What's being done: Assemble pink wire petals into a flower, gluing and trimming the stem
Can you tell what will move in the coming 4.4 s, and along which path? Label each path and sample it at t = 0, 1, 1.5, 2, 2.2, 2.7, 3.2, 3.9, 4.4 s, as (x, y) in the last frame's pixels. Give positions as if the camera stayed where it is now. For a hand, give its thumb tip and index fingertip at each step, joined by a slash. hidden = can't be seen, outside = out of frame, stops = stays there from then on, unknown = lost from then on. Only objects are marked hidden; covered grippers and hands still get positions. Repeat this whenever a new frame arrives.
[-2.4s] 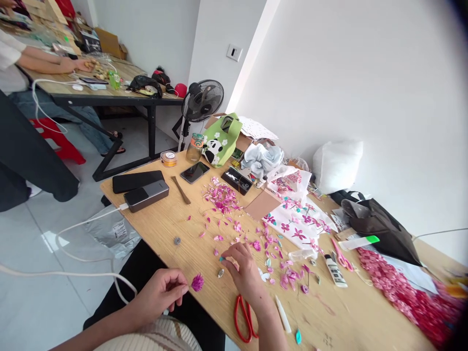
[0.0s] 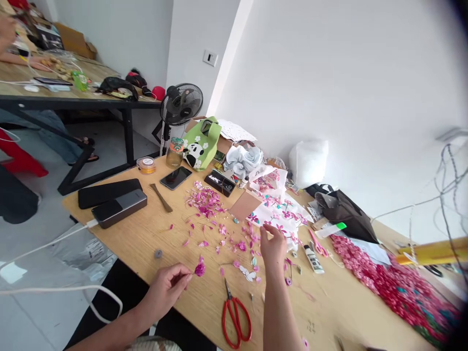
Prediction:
pink flower on wire stem: (200, 268) (207, 275) (207, 277) (220, 287) (221, 301) (213, 301) (211, 290) (207, 280) (207, 286)
left hand: (192, 273)/(189, 286) (201, 282)/(197, 290) (201, 281)/(195, 293) (213, 291)/(208, 304) (213, 306)/(208, 320) (207, 300)/(202, 311) (197, 293)/(195, 304) (197, 286)/(192, 299) (192, 287)/(193, 299)
right hand: (264, 227)/(263, 227) (292, 339)/(293, 333) (291, 335)/(294, 331) (233, 312)/(229, 300) (222, 301)/(216, 299) (214, 289)/(211, 308) (214, 281)/(208, 297) (213, 279)/(213, 278) (213, 283)/(214, 284)

